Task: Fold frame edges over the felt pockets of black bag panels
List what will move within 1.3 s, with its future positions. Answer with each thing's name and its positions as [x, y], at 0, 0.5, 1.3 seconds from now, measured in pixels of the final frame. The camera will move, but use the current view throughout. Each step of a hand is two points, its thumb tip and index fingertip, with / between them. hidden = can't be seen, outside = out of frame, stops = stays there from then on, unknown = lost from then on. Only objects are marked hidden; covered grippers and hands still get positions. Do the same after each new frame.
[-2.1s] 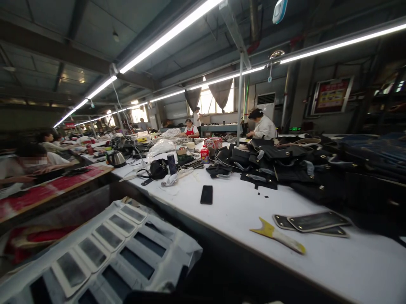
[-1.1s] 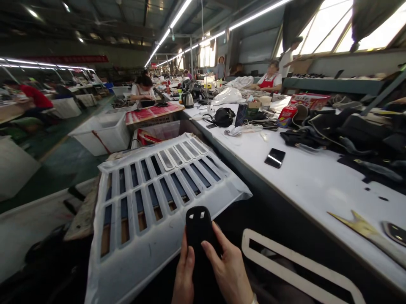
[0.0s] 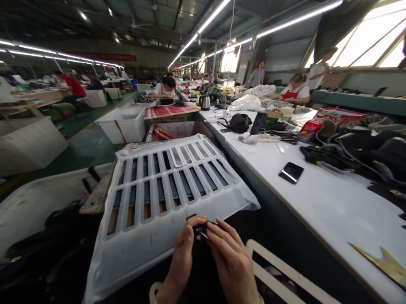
black bag panel: [201, 258] [205, 252] [212, 254]
left hand: [188, 226]/[202, 223] [186, 221]/[199, 222] [197, 218]/[204, 220]
right hand: [214, 241]/[203, 230] [219, 270]/[211, 260] [220, 240]/[219, 249]

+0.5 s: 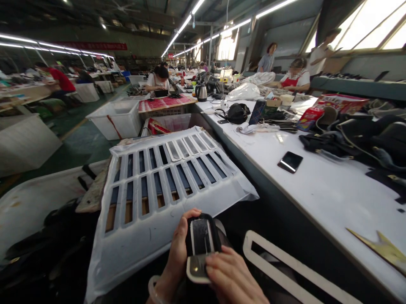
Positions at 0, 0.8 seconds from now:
left hand: [183, 218]/[197, 218] [194, 214]/[201, 215]
right hand: [217, 268]/[209, 259] [218, 236]/[217, 245]

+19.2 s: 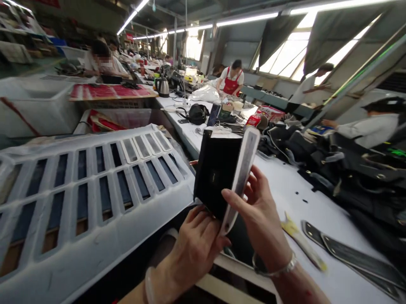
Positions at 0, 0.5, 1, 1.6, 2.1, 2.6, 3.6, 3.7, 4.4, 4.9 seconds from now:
black bag panel: [219, 173] [271, 239] [264, 256] [256, 274] [240, 284] [222, 291] [215, 300] [217, 299] [210, 301] [210, 303]
long white slotted frame: [241, 279] [241, 279] [235, 293] [238, 294] hidden hidden [236, 286] [240, 284] stops
white-edged grey felt pocket piece: [241, 179] [322, 242] [302, 251] [283, 259] [252, 262] [229, 268] [214, 270] [217, 271] [209, 271] [209, 264]
left hand: [227, 246]/[225, 235] [193, 257]/[192, 246] [185, 250]/[198, 246] [185, 248]/[202, 248] unknown
right hand: [226, 186]/[244, 161] [305, 274]/[318, 218] unknown

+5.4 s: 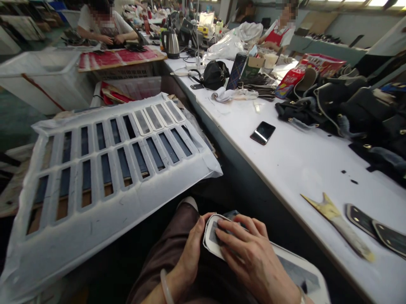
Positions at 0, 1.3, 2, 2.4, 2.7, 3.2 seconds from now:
black bag panel: [219, 266] [255, 241] [263, 239] [265, 239] [264, 236] [263, 234]
long white slotted frame: [263, 262] [268, 267] [271, 266] stops
left hand: [201, 217]/[215, 216] [201, 220]/[212, 215] [205, 221]/[217, 214] [203, 221]/[214, 215] [206, 223]/[215, 215] [208, 222]/[211, 215]
right hand: [224, 244]/[211, 233] [219, 240]/[212, 235] [224, 237]/[217, 231] [224, 238]/[218, 228] [224, 236]/[220, 230] [227, 234]/[221, 223]

